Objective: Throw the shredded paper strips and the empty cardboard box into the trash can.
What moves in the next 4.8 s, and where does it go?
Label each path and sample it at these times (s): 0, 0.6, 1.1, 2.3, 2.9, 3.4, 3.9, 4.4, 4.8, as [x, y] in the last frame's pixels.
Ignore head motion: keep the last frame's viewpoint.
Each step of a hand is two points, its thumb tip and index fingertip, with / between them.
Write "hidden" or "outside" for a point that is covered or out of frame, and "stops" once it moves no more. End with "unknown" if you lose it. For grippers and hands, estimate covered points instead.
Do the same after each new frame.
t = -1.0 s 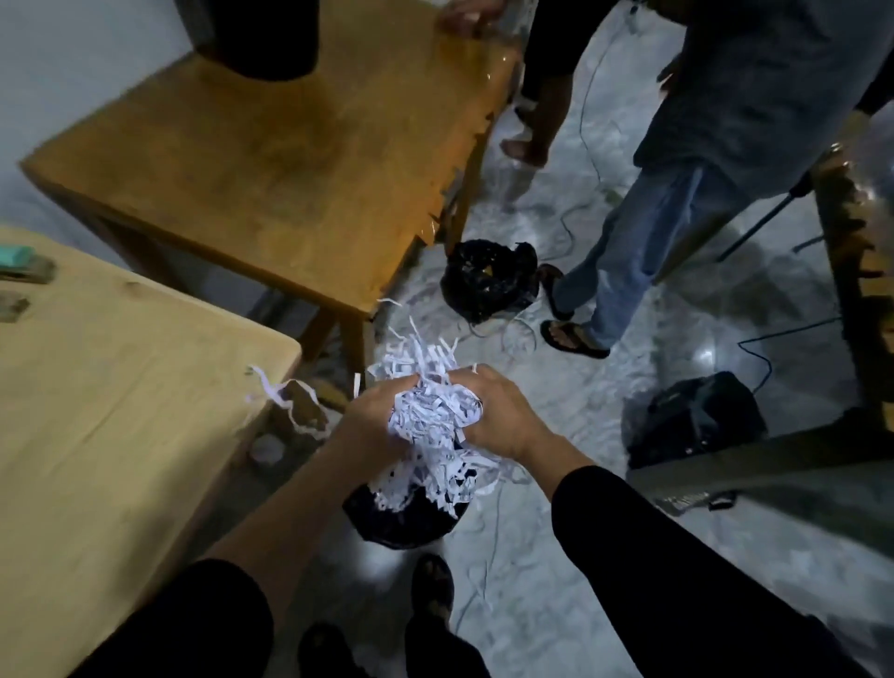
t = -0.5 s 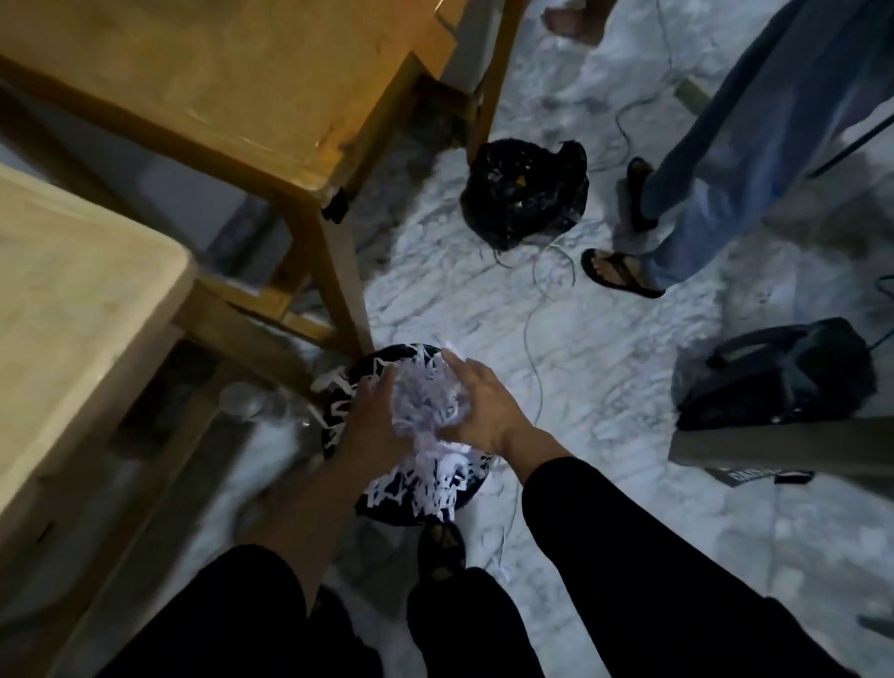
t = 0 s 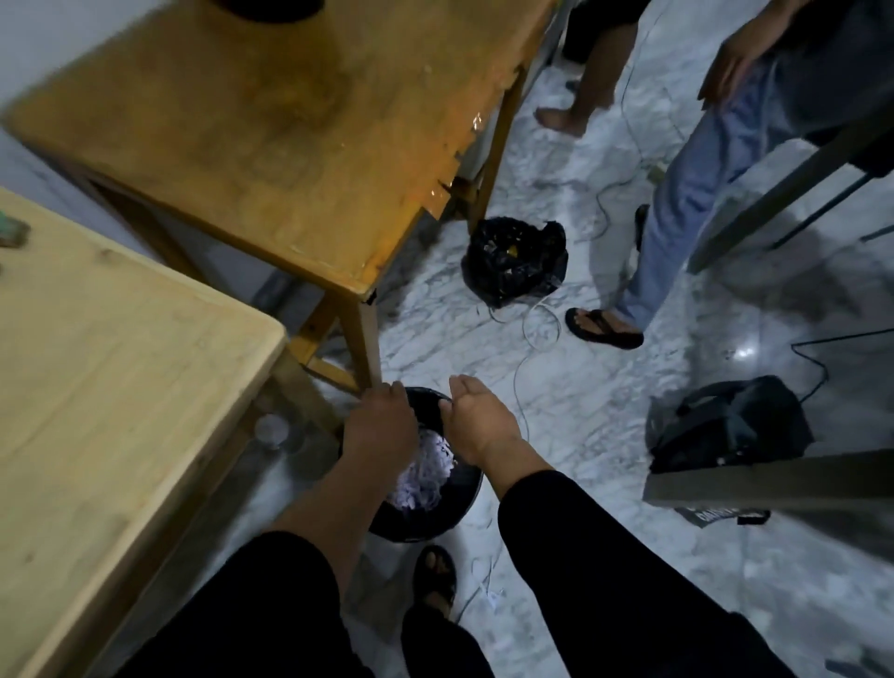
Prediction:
open cardboard box: hidden outside outside outside [61, 433] [291, 323] [433, 328] [410, 444] [410, 444]
left hand: [404, 411]/[392, 388] [171, 251]/[144, 238] outside outside outside [81, 624]/[15, 564] [380, 481]/[338, 439] [411, 451]/[387, 427] [303, 299]/[262, 278]
right hand: [442, 396]/[455, 373] [249, 203]/[278, 162] outside outside outside [232, 584]/[331, 425] [453, 496]/[540, 404] [471, 452]/[487, 430] [400, 295]/[424, 262]

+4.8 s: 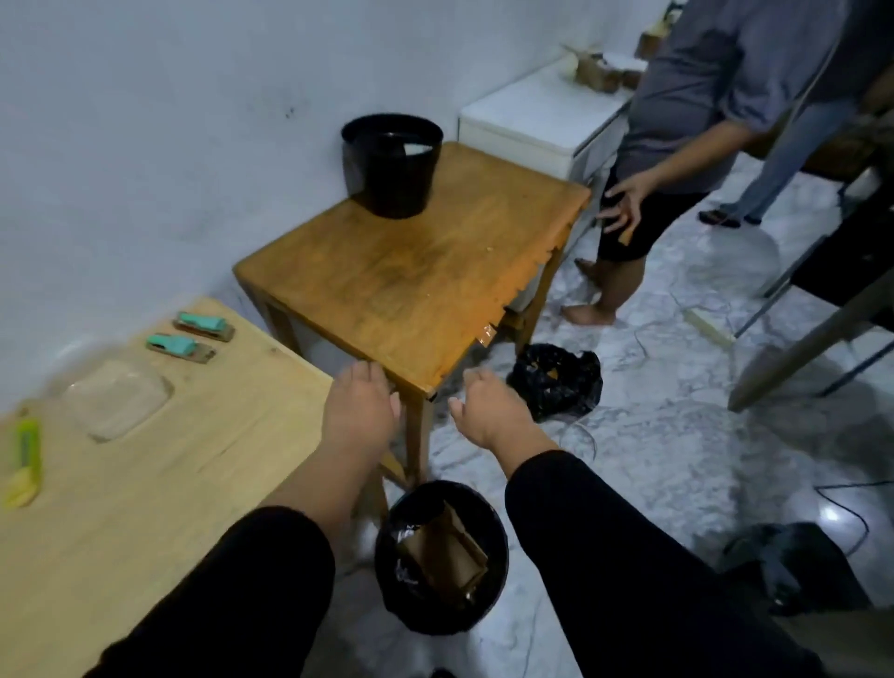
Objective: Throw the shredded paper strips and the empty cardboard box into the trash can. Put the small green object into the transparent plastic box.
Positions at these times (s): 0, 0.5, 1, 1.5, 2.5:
pair of small green objects: [190, 335] [190, 335] [190, 335] [190, 335] [92, 335]
left hand: [398, 389]/[376, 374] [161, 265]/[128, 257] [73, 356]/[19, 348] [126, 395]/[39, 401] [129, 390]/[42, 389]
right hand: [454, 392]/[470, 375] [232, 256]/[248, 204] [155, 318]/[170, 275] [185, 360]/[203, 303] [82, 355]/[117, 321]

